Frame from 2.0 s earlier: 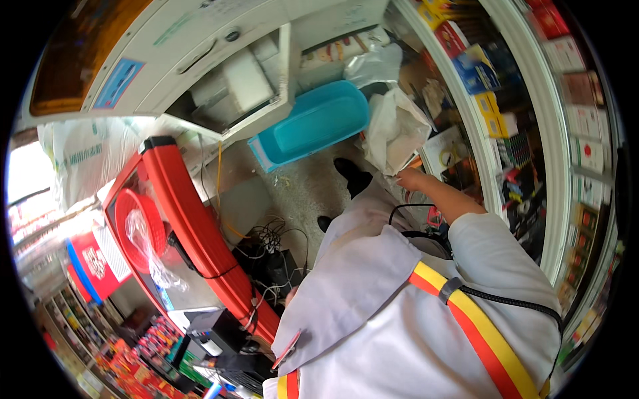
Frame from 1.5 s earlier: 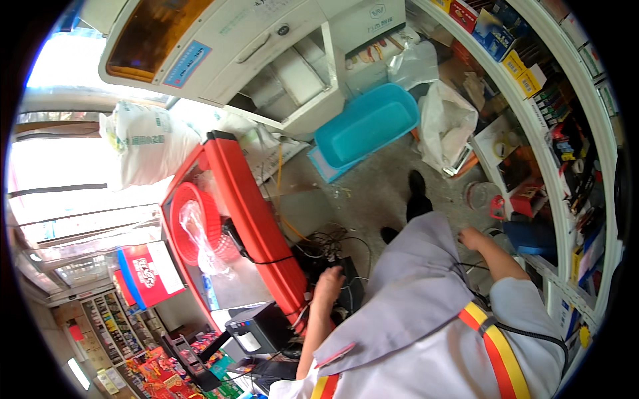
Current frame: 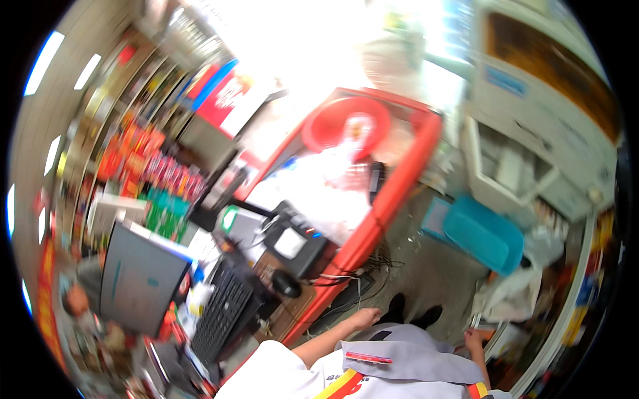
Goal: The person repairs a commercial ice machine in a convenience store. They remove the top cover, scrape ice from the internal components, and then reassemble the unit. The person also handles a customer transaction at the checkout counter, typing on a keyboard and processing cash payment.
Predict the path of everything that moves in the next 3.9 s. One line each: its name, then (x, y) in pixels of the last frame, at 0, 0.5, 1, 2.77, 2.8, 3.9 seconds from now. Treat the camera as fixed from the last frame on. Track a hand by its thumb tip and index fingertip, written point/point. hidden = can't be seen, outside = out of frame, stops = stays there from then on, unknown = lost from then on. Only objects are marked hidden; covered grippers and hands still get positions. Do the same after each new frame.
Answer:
left hand: (378, 320)/(380, 314) (343, 348)/(341, 346) (408, 385)/(405, 385) (333, 385)/(333, 377) (333, 385)/(332, 378) (315, 391)/(312, 387)
right hand: (465, 333)/(467, 331) (439, 255)/(441, 252) (432, 274)/(433, 270) (330, 360)/(346, 360) (330, 359)/(346, 359) (338, 342)/(339, 333)

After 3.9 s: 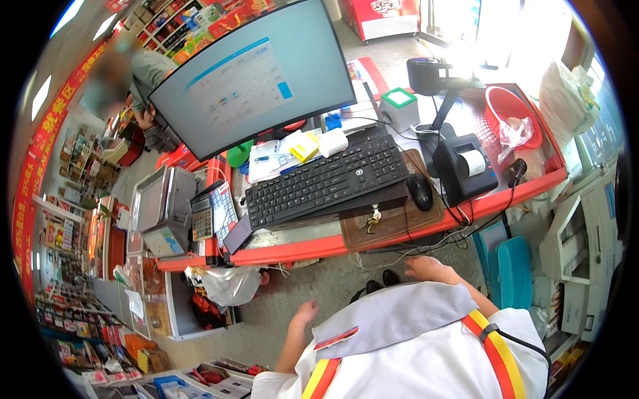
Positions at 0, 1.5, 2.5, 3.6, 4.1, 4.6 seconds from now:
left hand: (318, 308)/(316, 301) (271, 213)/(265, 195) (322, 250)/(317, 238) (324, 257)/(315, 247) stops
right hand: (407, 275)/(409, 266) (371, 248)/(371, 236) (384, 190)/(383, 173) (407, 181)/(409, 165) (411, 187)/(412, 170) (399, 164)/(403, 152)

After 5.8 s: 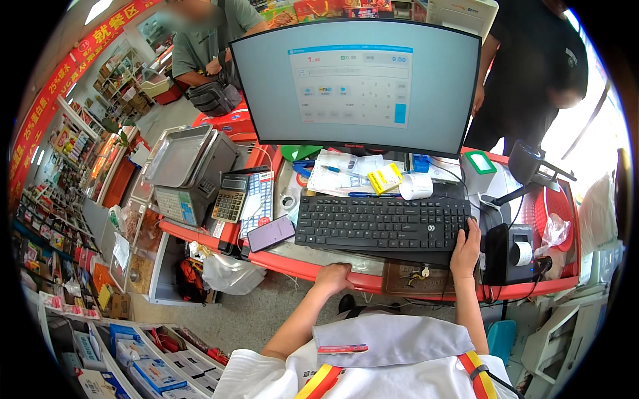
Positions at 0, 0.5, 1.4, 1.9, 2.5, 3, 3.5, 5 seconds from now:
left hand: (352, 287)/(344, 276) (354, 287)/(346, 275) (345, 283)/(342, 270) (408, 327)/(411, 319) (461, 356)/(466, 351) (482, 335)/(488, 328) (456, 330)/(457, 321) (429, 358)/(426, 349)
right hand: (463, 231)/(471, 219) (465, 231)/(472, 219) (406, 329)/(413, 329) (430, 357)/(434, 356) (450, 386)/(450, 386) (477, 368)/(480, 366) (482, 348)/(484, 346) (465, 363)/(465, 358)

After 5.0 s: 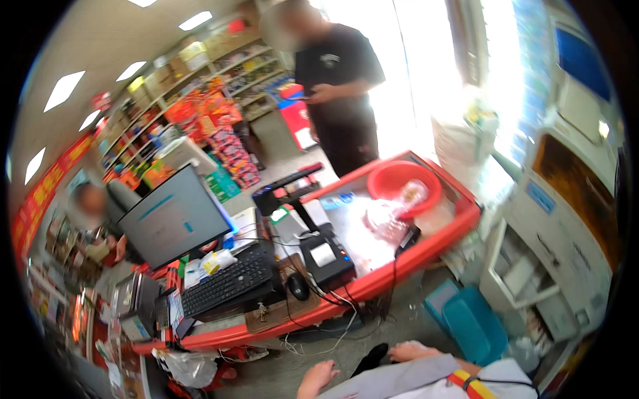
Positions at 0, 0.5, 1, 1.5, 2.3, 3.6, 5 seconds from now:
left hand: (339, 372)/(333, 366) (359, 338)/(358, 331) (386, 332)/(392, 325) (402, 344)/(410, 339) (328, 380)/(322, 373) (249, 385)/(245, 386) outside
right hand: (393, 360)/(393, 356) (411, 352)/(416, 351) (406, 372)/(408, 373) (403, 384)/(405, 385) (405, 377)/(406, 371) (277, 354)/(274, 351) (222, 376)/(223, 373)

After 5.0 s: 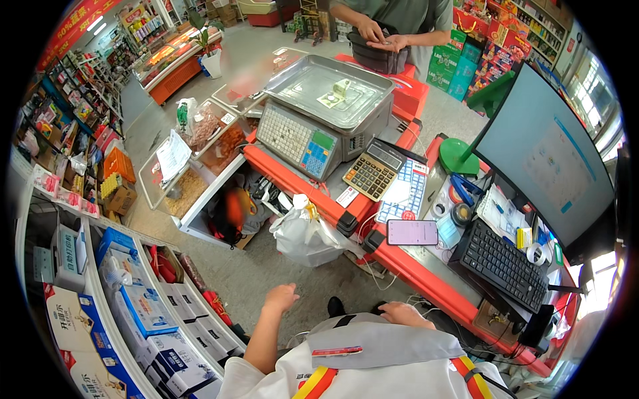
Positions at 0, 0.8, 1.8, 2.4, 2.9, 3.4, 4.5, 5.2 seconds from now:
left hand: (298, 298)/(292, 291) (289, 255)/(286, 247) (281, 189)/(278, 178) (282, 188)/(279, 178) (282, 187)/(278, 178) (282, 188)/(278, 178) (278, 186)/(276, 176) (419, 311)/(423, 306)
right hand: (382, 317)/(381, 309) (363, 270)/(360, 263) (331, 243)/(333, 237) (331, 241)/(334, 235) (331, 240)/(334, 234) (331, 240)/(334, 234) (334, 254)/(337, 249) (410, 350)/(412, 348)

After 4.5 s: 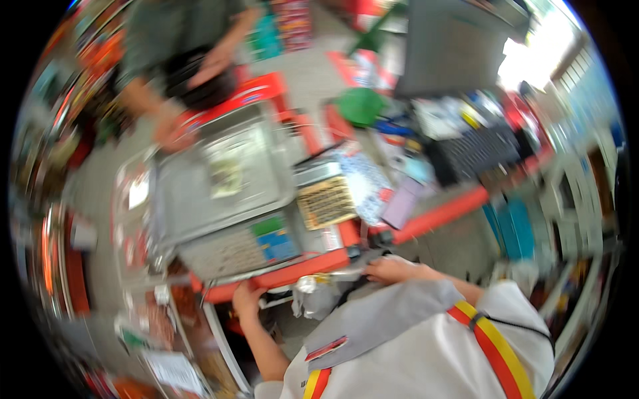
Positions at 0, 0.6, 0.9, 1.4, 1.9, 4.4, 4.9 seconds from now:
left hand: (262, 292)/(250, 287) (460, 235)/(458, 230) (501, 224)/(500, 219) (540, 198)/(541, 195) (594, 157)/(599, 155) unknown
right hand: (370, 281)/(365, 274) (477, 255)/(476, 252) (505, 255)/(502, 254) (532, 231)/(530, 229) (549, 245)/(546, 245) (564, 197)/(561, 196) (565, 196)/(563, 193)

